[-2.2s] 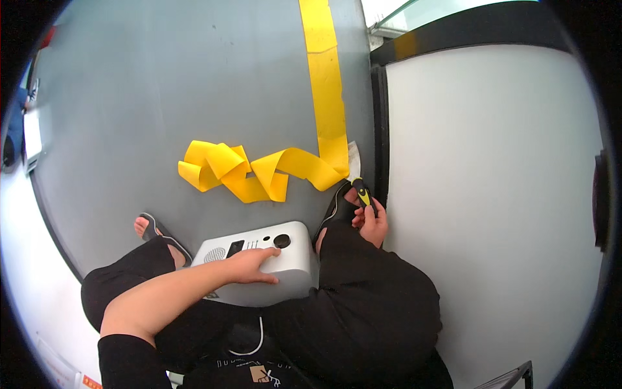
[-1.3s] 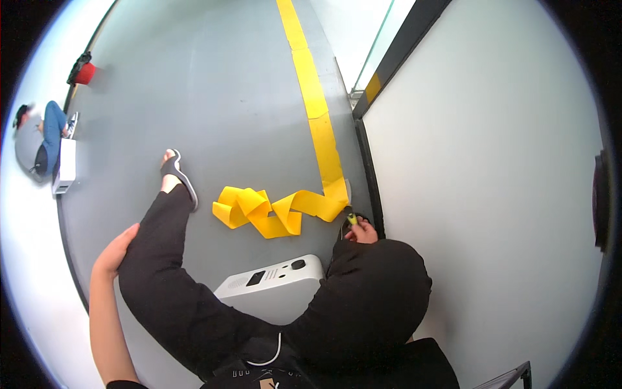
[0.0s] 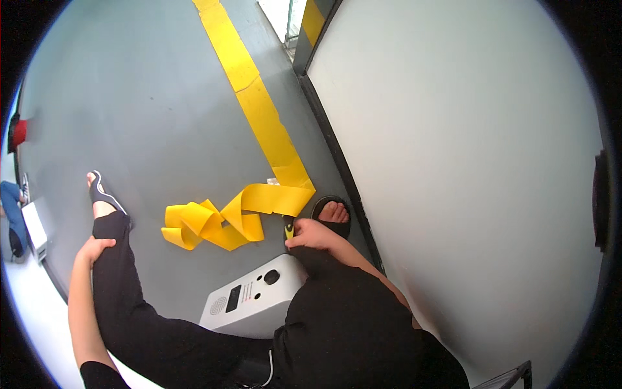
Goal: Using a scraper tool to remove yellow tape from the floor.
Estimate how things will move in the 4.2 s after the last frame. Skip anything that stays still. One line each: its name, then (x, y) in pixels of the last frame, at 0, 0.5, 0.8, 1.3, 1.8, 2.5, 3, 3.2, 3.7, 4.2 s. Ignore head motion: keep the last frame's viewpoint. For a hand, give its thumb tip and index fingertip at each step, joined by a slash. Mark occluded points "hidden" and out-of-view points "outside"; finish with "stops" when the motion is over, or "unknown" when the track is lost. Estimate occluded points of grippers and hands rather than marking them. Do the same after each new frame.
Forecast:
scraper with black and yellow handle: (289, 222) (304, 210) (322, 185) (326, 188) (328, 188) (328, 188) (303, 211) (295, 218) (290, 223) (313, 203)
long yellow tape strip: (258, 198) (266, 192) (263, 192) (265, 197) (265, 197) (264, 197) (261, 198) (261, 196) (261, 199) (268, 191)
right hand: (288, 245)/(290, 235) (302, 230)/(307, 221) (341, 203)/(345, 196) (342, 200)/(346, 192) (345, 199)/(349, 192) (344, 199)/(346, 193) (306, 228)/(309, 228) (293, 233)/(299, 234) (288, 240)/(292, 235) (316, 224)/(322, 218)

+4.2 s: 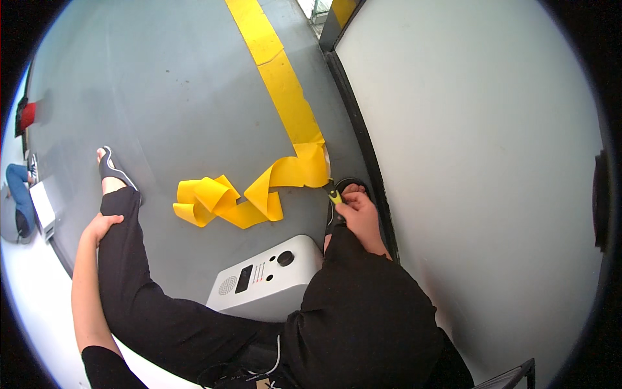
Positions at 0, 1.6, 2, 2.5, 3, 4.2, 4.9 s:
scraper with black and yellow handle: (330, 187) (331, 189) (300, 201) (294, 203) (296, 201) (343, 166) (348, 169)
long yellow tape strip: (286, 172) (276, 179) stops
right hand: (332, 208)/(338, 202) (334, 200)/(337, 198) (297, 213)/(297, 211) (294, 219)/(294, 219) (295, 219)/(295, 220) (362, 183)/(363, 174) (367, 184)/(370, 176)

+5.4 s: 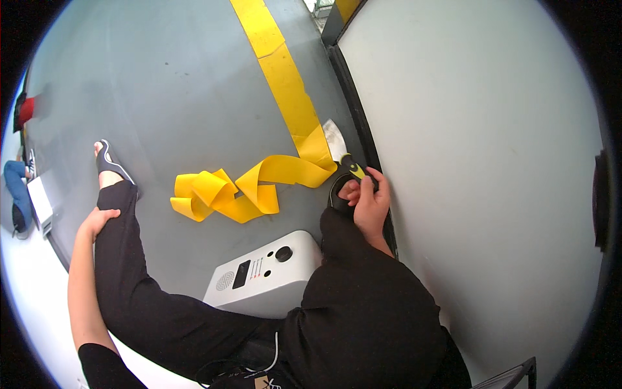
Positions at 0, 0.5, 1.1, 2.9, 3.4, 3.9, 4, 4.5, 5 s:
scraper with black and yellow handle: (347, 161) (338, 176) (308, 197) (305, 197) (336, 182) (334, 177) (331, 181) (322, 189) (326, 187)
right hand: (366, 177)/(366, 170) (352, 191)/(350, 187) (305, 208)/(304, 205) (304, 208)/(307, 204) (333, 197)/(338, 191) (337, 193)/(342, 187) (335, 195)/(341, 190) (323, 197)/(328, 191) (331, 199)/(338, 193)

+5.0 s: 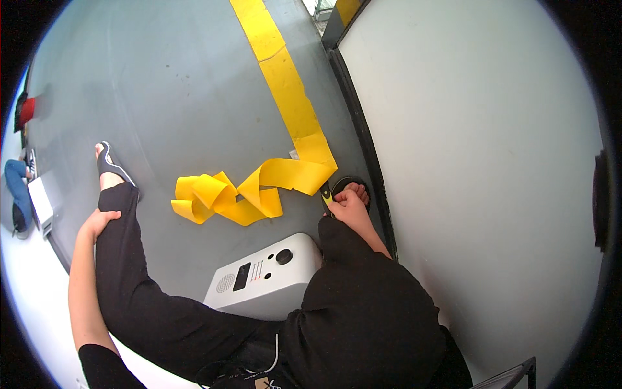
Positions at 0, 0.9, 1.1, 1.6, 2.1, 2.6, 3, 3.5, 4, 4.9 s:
scraper with black and yellow handle: (326, 191) (323, 192) (320, 192) (312, 200) (323, 190) (330, 181) (331, 180) (328, 190) (300, 195) (299, 201)
right hand: (330, 202)/(337, 196) (326, 206)/(330, 201) (321, 200)/(321, 201) (309, 212)/(316, 212) (323, 199)/(326, 198) (332, 197)/(336, 192) (337, 191)/(340, 186) (334, 204)/(337, 203) (297, 202)/(298, 203) (297, 210)/(299, 214)

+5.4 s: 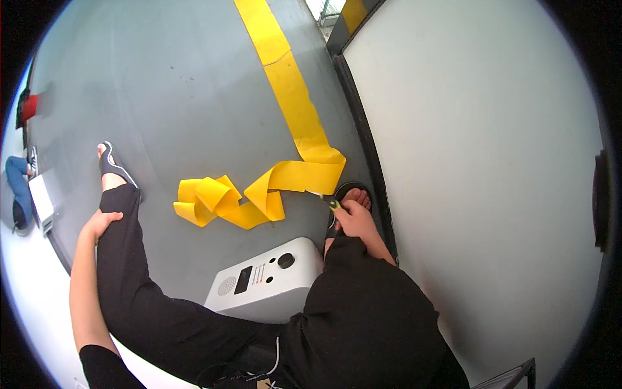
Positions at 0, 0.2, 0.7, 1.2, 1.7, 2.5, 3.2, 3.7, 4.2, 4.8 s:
scraper with black and yellow handle: (328, 199) (343, 186) (344, 169) (349, 167) (351, 171) (344, 165) (344, 165) (350, 172) (345, 170) (310, 202)
right hand: (332, 214)/(336, 218) (352, 197)/(358, 192) (351, 179)/(354, 179) (356, 179)/(357, 178) (358, 179)/(358, 178) (351, 176)/(353, 172) (350, 175)/(352, 176) (356, 181)/(361, 181) (351, 185)/(356, 179) (305, 204)/(306, 200)

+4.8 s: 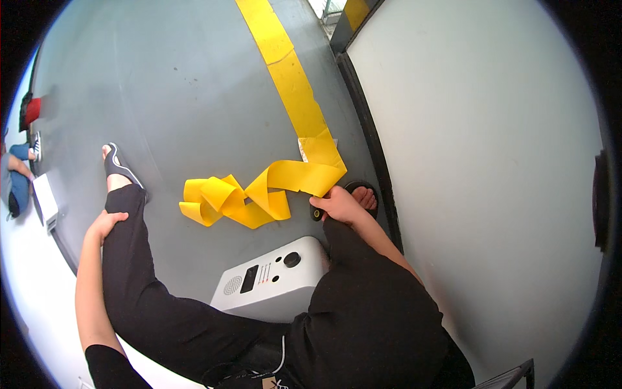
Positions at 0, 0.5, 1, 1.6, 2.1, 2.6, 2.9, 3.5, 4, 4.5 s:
scraper with black and yellow handle: (316, 201) (319, 205) (342, 176) (347, 166) (343, 171) (330, 189) (325, 187) (318, 182) (328, 191) (344, 169)
right hand: (310, 203)/(312, 199) (314, 216)/(316, 205) (349, 194)/(355, 188) (362, 182)/(362, 177) (355, 190)/(353, 189) (328, 206)/(336, 197) (324, 208)/(330, 204) (313, 199)/(320, 203) (325, 209)/(334, 207) (347, 185)/(350, 185)

